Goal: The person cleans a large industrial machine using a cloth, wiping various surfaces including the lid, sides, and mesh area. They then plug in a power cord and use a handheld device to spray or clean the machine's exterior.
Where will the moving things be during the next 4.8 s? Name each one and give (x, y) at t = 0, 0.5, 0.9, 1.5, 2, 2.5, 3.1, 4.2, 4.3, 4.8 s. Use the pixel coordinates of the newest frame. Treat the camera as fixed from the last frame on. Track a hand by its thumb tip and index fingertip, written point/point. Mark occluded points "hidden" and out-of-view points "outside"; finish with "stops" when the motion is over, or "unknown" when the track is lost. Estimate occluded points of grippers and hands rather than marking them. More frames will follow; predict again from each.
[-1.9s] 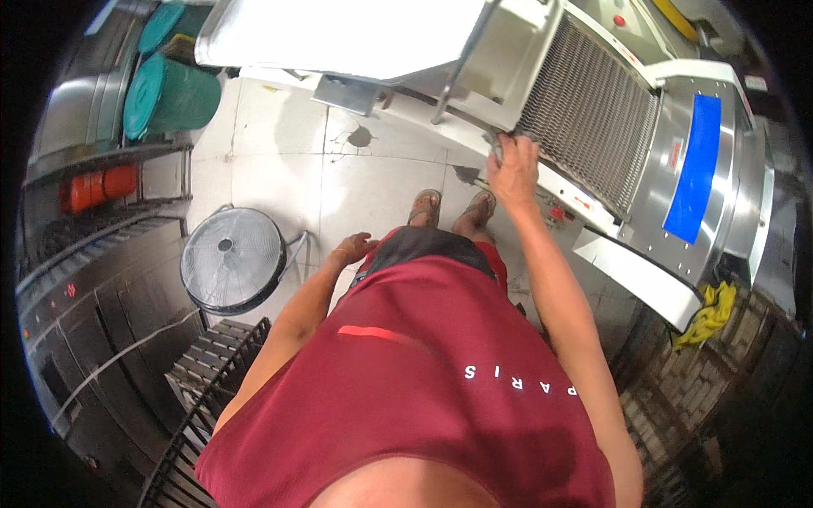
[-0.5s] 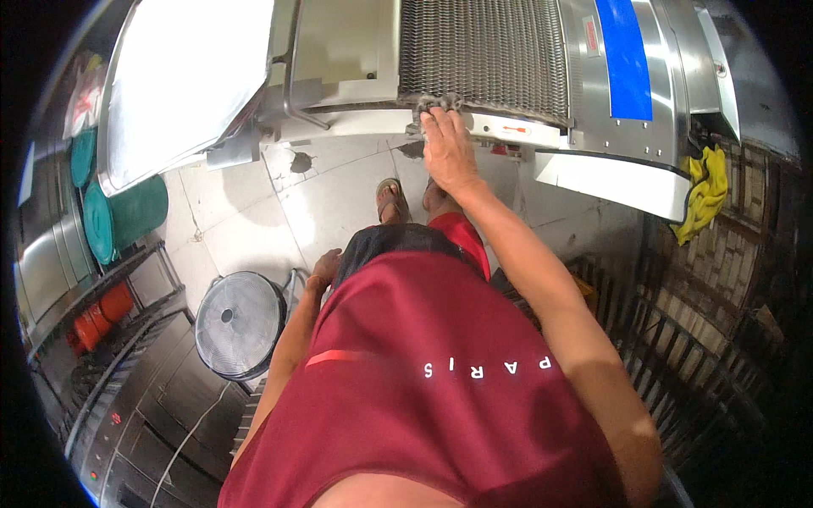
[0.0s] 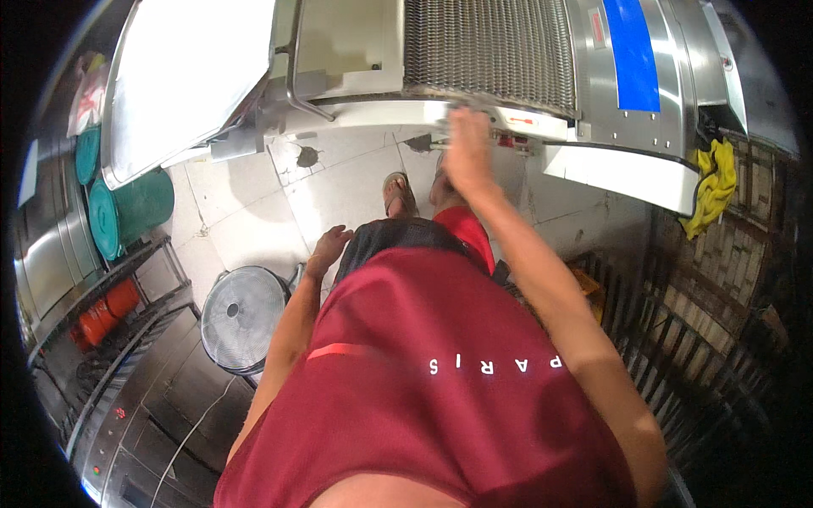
grey striped cloth: (467, 114) (526, 125) (549, 137) (548, 134) (516, 128) (431, 113) (406, 100) (515, 136) (512, 131) (555, 94)
left hand: (350, 238)/(344, 228) (345, 234)/(342, 224) (346, 223)/(343, 218) (350, 224)/(343, 215) (349, 225)/(343, 219) (349, 233)/(350, 225) (350, 232)/(348, 222) (344, 223)/(342, 219) (345, 220)/(344, 216) (418, 162)/(415, 135)
right hand: (460, 139)/(457, 114) (512, 139)/(519, 115) (544, 151)/(551, 128) (544, 147)/(550, 124) (518, 138)/(518, 117) (437, 135)/(428, 114) (403, 131)/(393, 108) (525, 130)/(527, 118) (522, 125)/(519, 114) (579, 83)/(558, 72)

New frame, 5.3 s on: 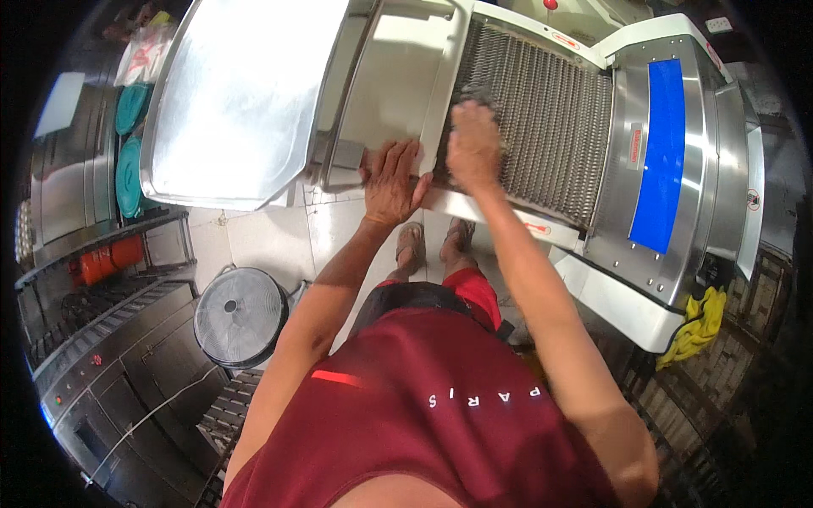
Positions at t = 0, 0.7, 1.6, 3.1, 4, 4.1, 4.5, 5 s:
grey striped cloth: (474, 112) (541, 134) (537, 105) (549, 151) (583, 76) (533, 53) (548, 102) (521, 256)
left hand: (429, 176)/(414, 144) (428, 189)/(413, 157) (432, 186)/(418, 156) (432, 189)/(414, 158) (431, 188)/(415, 157) (428, 188)/(411, 157) (428, 189)/(410, 156) (511, 171)/(512, 139)
right hand: (467, 134)/(474, 110) (533, 137)/(536, 117) (590, 104)/(594, 97) (550, 160)/(550, 136) (571, 85)/(578, 77) (517, 71)/(522, 61) (543, 128)/(542, 104) (537, 250)/(533, 245)

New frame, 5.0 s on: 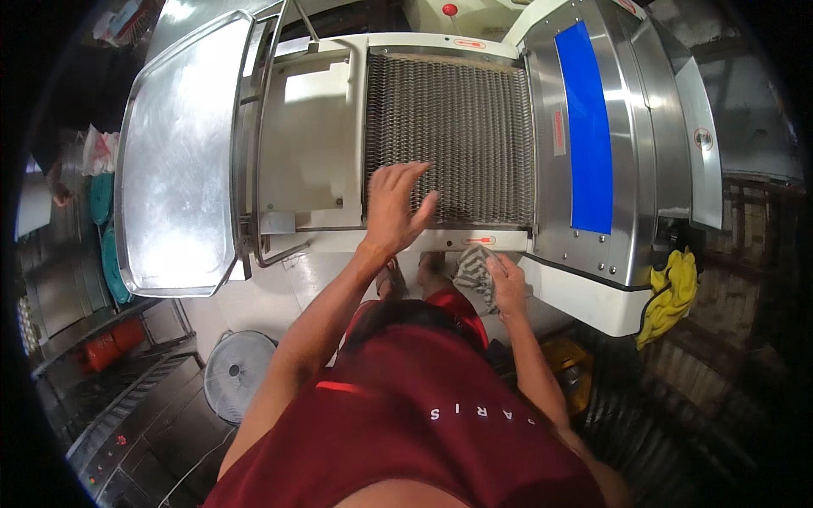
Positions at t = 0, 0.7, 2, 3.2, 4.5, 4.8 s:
grey striped cloth: (475, 271) (460, 266) (424, 311) (601, 306) (658, 304) (646, 303)
black power cord with plug: hidden hidden (646, 241) (620, 248) (658, 260) (676, 290)
left hand: (432, 197)/(424, 167) (472, 297)/(462, 242) (440, 318)/(436, 313) (613, 307)/(605, 286) (672, 312)/(668, 300) (680, 331)/(682, 318)
right hand: (486, 262)/(483, 257) (502, 242)/(456, 243) (563, 354)/(559, 352) (647, 234)/(635, 214) (690, 252)/(692, 244) (695, 280)/(683, 268)

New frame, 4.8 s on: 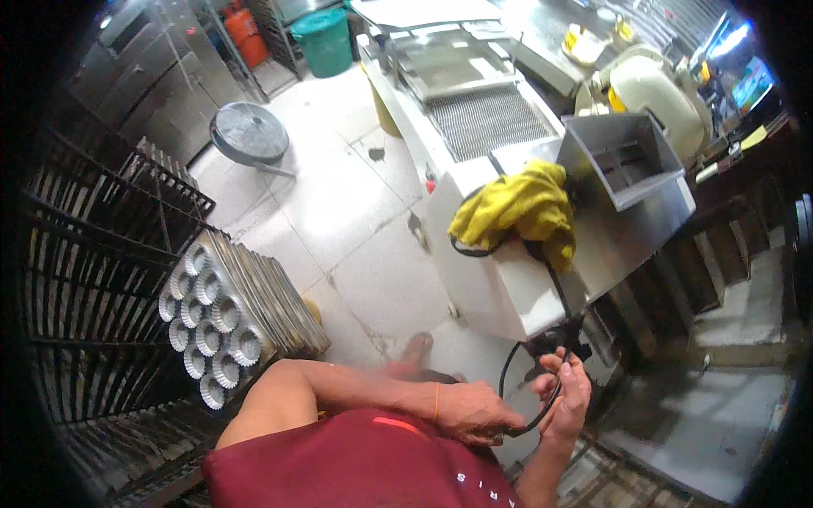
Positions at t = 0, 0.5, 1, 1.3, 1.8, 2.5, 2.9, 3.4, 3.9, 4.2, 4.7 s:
grey striped cloth: (486, 379) (470, 372) (457, 366) (516, 362) (534, 394) (568, 456) (524, 433) (491, 413) (470, 400) (522, 373) (532, 340)
black power cord with plug: (527, 406) (525, 366) (567, 291) (605, 313) (539, 361) (569, 347) (501, 380) (512, 364) (569, 357) (584, 301) (565, 335)
left hand: (490, 438)/(507, 426) (501, 373)/(510, 362) (464, 389)/(465, 378) (528, 360)/(527, 337) (508, 386)/(512, 365) (587, 454)/(586, 441) (425, 419)/(421, 412) (454, 407)/(457, 395) (475, 379)/(462, 378) (532, 350)/(504, 350) (513, 319)/(514, 326)
right hand: (564, 365)/(557, 349) (577, 331)/(561, 336) (550, 393)/(552, 392) (644, 374)/(644, 373) (532, 423)/(535, 425) (667, 396)/(648, 409) (654, 361)/(645, 377) (661, 337)/(658, 340) (711, 309)/(705, 316) (719, 296)/(709, 302) (636, 319)/(634, 320)

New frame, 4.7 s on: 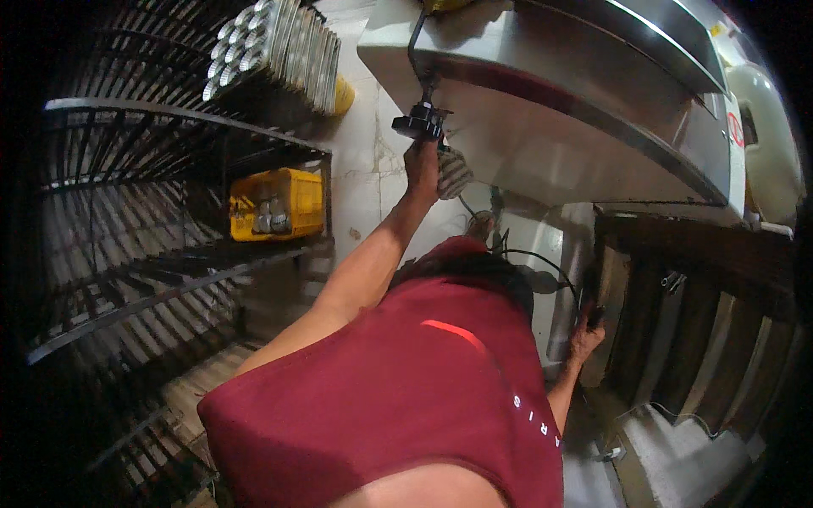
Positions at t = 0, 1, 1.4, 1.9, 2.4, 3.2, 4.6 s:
grey striped cloth: (450, 174) (518, 234) (640, 261) (757, 298) (762, 208) (751, 205) (763, 210)
black power cord with plug: (514, 251) (547, 220) (592, 205) (708, 260) (629, 208) (643, 241) (618, 241)
left hand: (441, 130)/(443, 146) (543, 232)/(543, 218) (708, 298)/(729, 276) (774, 307)/(779, 299) (788, 203)/(786, 194) (769, 208)/(771, 213) (772, 215)/(774, 213)
right hand: (589, 309)/(587, 311) (662, 256)/(649, 258) (756, 297)/(748, 282) unknown

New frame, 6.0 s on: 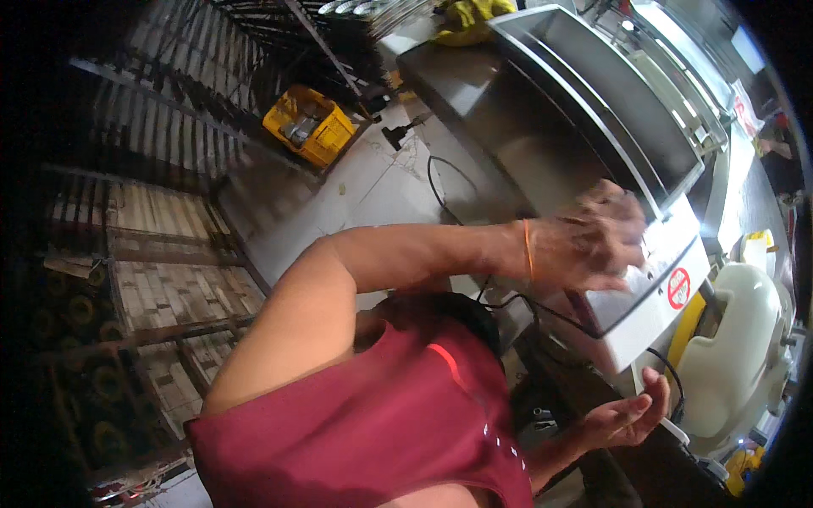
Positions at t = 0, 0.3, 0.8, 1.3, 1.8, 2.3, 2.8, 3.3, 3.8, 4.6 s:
grey striped cloth: (610, 241) (602, 228) (590, 207) (576, 185) stops
small metal wrench: (542, 424) (542, 424) (542, 424) (542, 424) (542, 424) (542, 424) (521, 365) (483, 277) (432, 173) (419, 143)
left hand: (620, 301)/(636, 271) (554, 259)/(586, 196) (422, 148)/(419, 123) (403, 122)/(394, 103) (395, 114)/(393, 96) (393, 124)/(393, 110) (415, 125)/(409, 103) (426, 143)/(425, 128) (437, 160)/(442, 137) (427, 151)/(427, 126)
right hand: (641, 391)/(654, 372) (575, 227)/(609, 204) (566, 185)/(605, 170) (459, 357)/(469, 352) (495, 390)/(499, 390) (534, 398)/(538, 406) (557, 385)/(562, 392) (487, 369)/(496, 366) (449, 208)/(453, 218) (427, 168)/(435, 176)

